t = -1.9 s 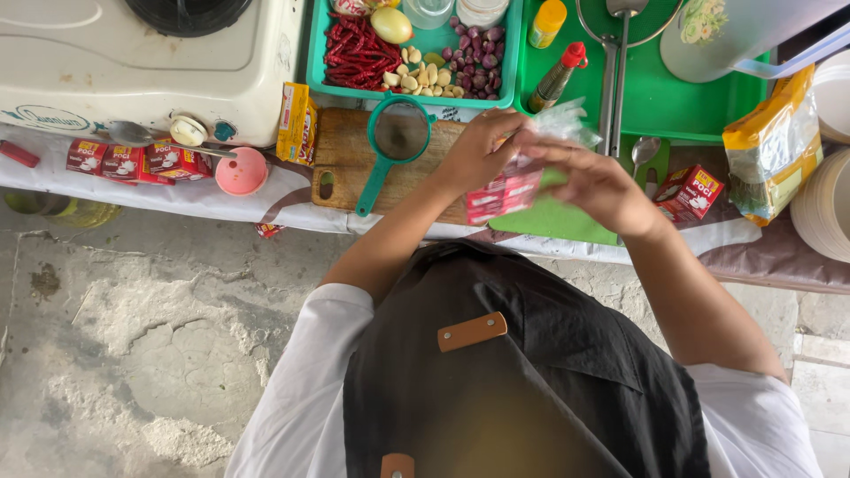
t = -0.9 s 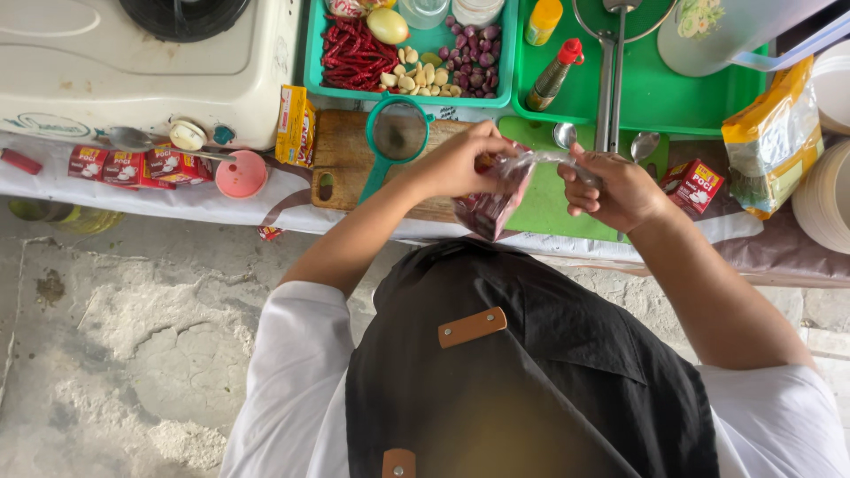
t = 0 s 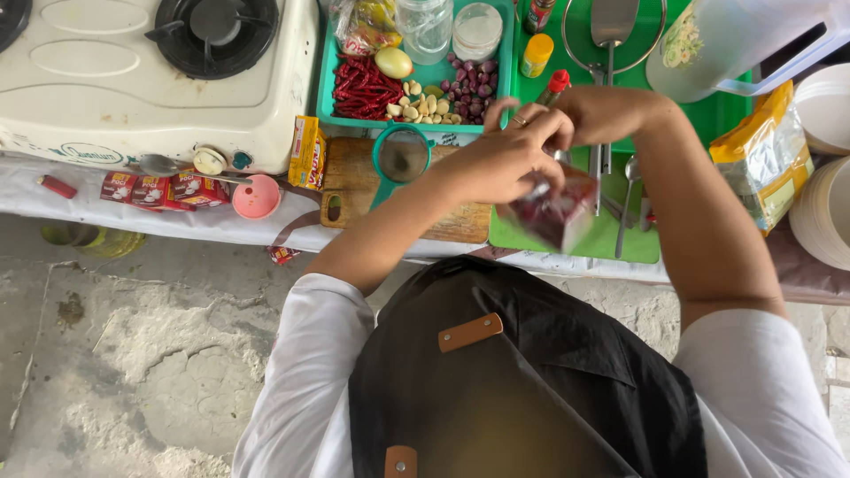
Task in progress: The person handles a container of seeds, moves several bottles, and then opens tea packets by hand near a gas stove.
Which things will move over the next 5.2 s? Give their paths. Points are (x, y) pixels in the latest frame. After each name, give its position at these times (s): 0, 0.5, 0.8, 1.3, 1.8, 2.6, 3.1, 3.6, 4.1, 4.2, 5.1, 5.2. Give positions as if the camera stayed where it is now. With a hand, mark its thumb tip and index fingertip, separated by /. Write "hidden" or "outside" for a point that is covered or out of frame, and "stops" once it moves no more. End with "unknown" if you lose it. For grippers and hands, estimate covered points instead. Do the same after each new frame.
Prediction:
clear plastic bag of red tea boxes: (551, 206) (494, 207) (494, 212) (487, 169) (480, 195) (480, 188) (482, 206) (484, 196) (489, 192) (489, 192) (506, 201) (505, 205)
left hand: (528, 180)/(546, 188) (481, 173)/(491, 160) (475, 180)/(473, 166) (479, 175)/(478, 158) (483, 171)/(479, 161) (487, 166)/(483, 161) (492, 185)/(479, 182) (487, 174)/(482, 169) (488, 173)/(484, 167) (489, 177)/(482, 159) (507, 197)/(504, 172) (508, 197)/(504, 170)
right hand: (554, 151)/(540, 140) (506, 151)/(501, 144) (494, 176)/(490, 163) (487, 191)/(484, 163) (495, 169)/(497, 153) (497, 172)/(499, 160) (498, 179)/(500, 171) (496, 182)/(497, 176) (492, 179)/(499, 168) (497, 176)/(500, 168) (507, 178)/(513, 177) (503, 174)/(520, 174)

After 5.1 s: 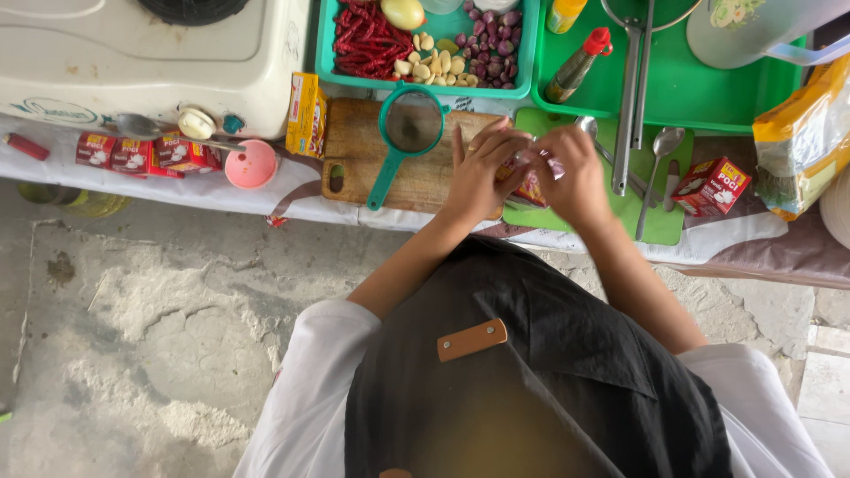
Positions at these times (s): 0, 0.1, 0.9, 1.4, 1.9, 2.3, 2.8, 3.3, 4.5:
clear plastic bag of red tea boxes: (531, 175) (529, 179) (525, 194) (510, 202) (525, 180) (518, 181) (492, 189) (486, 192) (481, 188)
left hand: (531, 169)/(529, 140) (532, 169)/(530, 138) (518, 188)/(523, 160) (525, 211)/(542, 177) (535, 205)/(543, 177) (521, 201)/(529, 180) (504, 201)/(501, 190) (496, 200)/(498, 187) (485, 224)/(490, 173)
right hand: (534, 149)/(542, 148) (529, 144)/(549, 144) (527, 164)/(527, 183) (527, 196)/(535, 196) (517, 196)/(530, 201) (516, 195)/(528, 198) (488, 215)/(489, 179) (487, 214)/(480, 194) (481, 218)/(479, 197)

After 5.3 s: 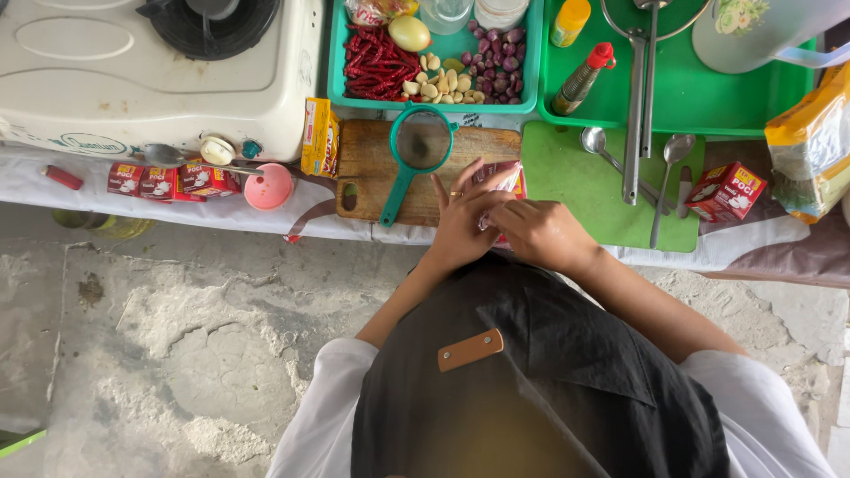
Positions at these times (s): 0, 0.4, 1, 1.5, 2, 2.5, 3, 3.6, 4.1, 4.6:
clear plastic bag of red tea boxes: (501, 197) (505, 199) (498, 195) (499, 196) (502, 200) (519, 211) (523, 205) (479, 266) (275, 406) outside
left hand: (503, 225)/(513, 201) (506, 222)/(499, 203) (507, 219)/(519, 206) (510, 221)/(524, 199) (517, 224)/(523, 199) (525, 242)/(533, 228) (503, 221)/(461, 166) (494, 256)/(436, 228) (283, 383)/(253, 359) (169, 461)/(160, 446)
right hand: (503, 225)/(498, 217) (497, 216)/(502, 214) (502, 226)/(499, 221) (502, 224)/(499, 218) (503, 221)/(525, 222) (525, 238)/(538, 246) (529, 195)/(527, 193) (516, 239)/(506, 198) (340, 372)/(302, 309) (147, 450)/(121, 413)

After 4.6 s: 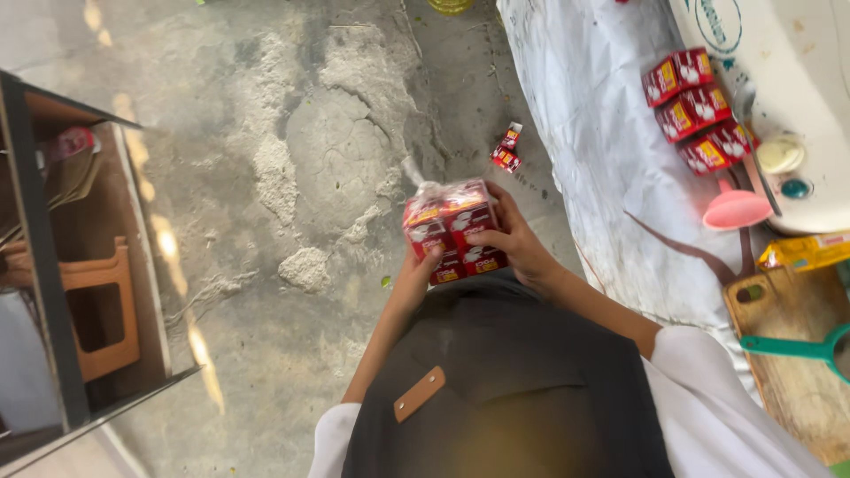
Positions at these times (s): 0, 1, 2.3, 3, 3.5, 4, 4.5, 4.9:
clear plastic bag of red tea boxes: (454, 231) (452, 21) outside outside outside hidden hidden hidden
left hand: (440, 244)/(427, 213) (447, 62)/(409, 30) outside outside outside (373, 390)/(409, 413) (349, 447)/outside outside
right hand: (477, 238)/(484, 182) (481, 55)/outside outside outside (484, 157)/(491, 147) (428, 372)/(444, 342) outside outside

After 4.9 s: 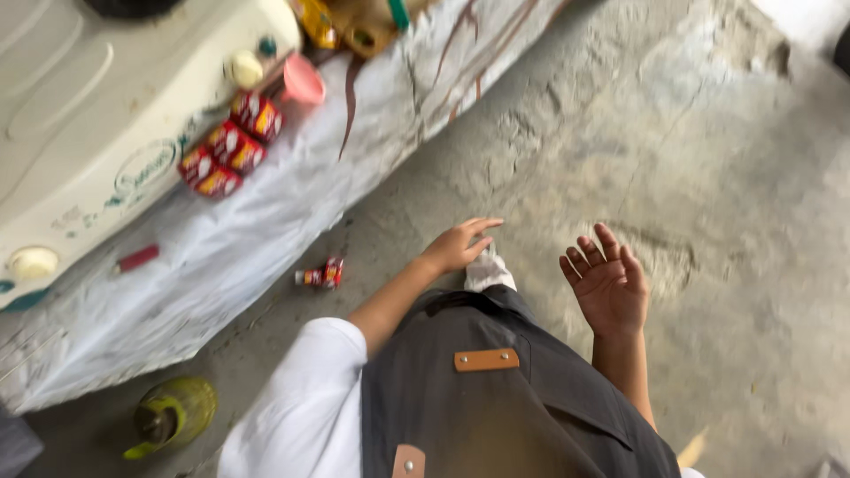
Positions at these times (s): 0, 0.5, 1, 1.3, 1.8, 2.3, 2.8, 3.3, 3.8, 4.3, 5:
red Poci tea box: hidden hidden outside outside outside outside (510, 80) (477, 220) (325, 297) (178, 377) (131, 417)
left hand: (495, 243)/(506, 222) (569, 107)/(572, 91) outside outside outside outside (515, 91)/(484, 86) (489, 228)/(454, 232) (360, 270)/(294, 307) (234, 341)/(162, 382) (202, 386)/(131, 398)
right hand: (628, 248)/(600, 226) (651, 2)/outside outside outside outside outside (516, 99)/(497, 88) (452, 195)/(458, 213) (293, 280)/(262, 293) (199, 348)/(156, 355) (168, 372)/(150, 378)

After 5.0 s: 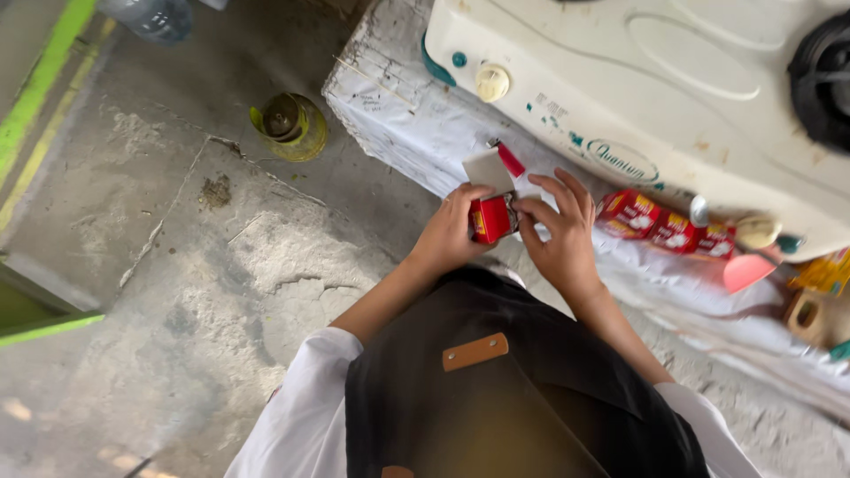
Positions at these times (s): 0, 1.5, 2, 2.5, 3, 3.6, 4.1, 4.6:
red Poci tea box: (493, 216) (495, 309) (486, 317) (455, 278) (412, 126) (416, 93) stops
silver foil tea packet: hidden hidden (496, 310) (515, 254) (539, 183) (528, 169) (518, 193) (556, 205)
left hand: (500, 239)/(487, 191) (489, 327)/(502, 289) (481, 326)/(491, 292) (445, 307)/(474, 264) (424, 157)/(409, 107) (459, 194)/(452, 108) (513, 232)/(535, 179) (556, 239)/(576, 184)
right hand: (523, 218)/(518, 208) (490, 326)/(513, 310) (481, 340)/(485, 321) (461, 298)/(471, 285) (569, 209)/(567, 203) (561, 187)/(565, 178) (554, 204)/(573, 182) (585, 220)/(598, 209)

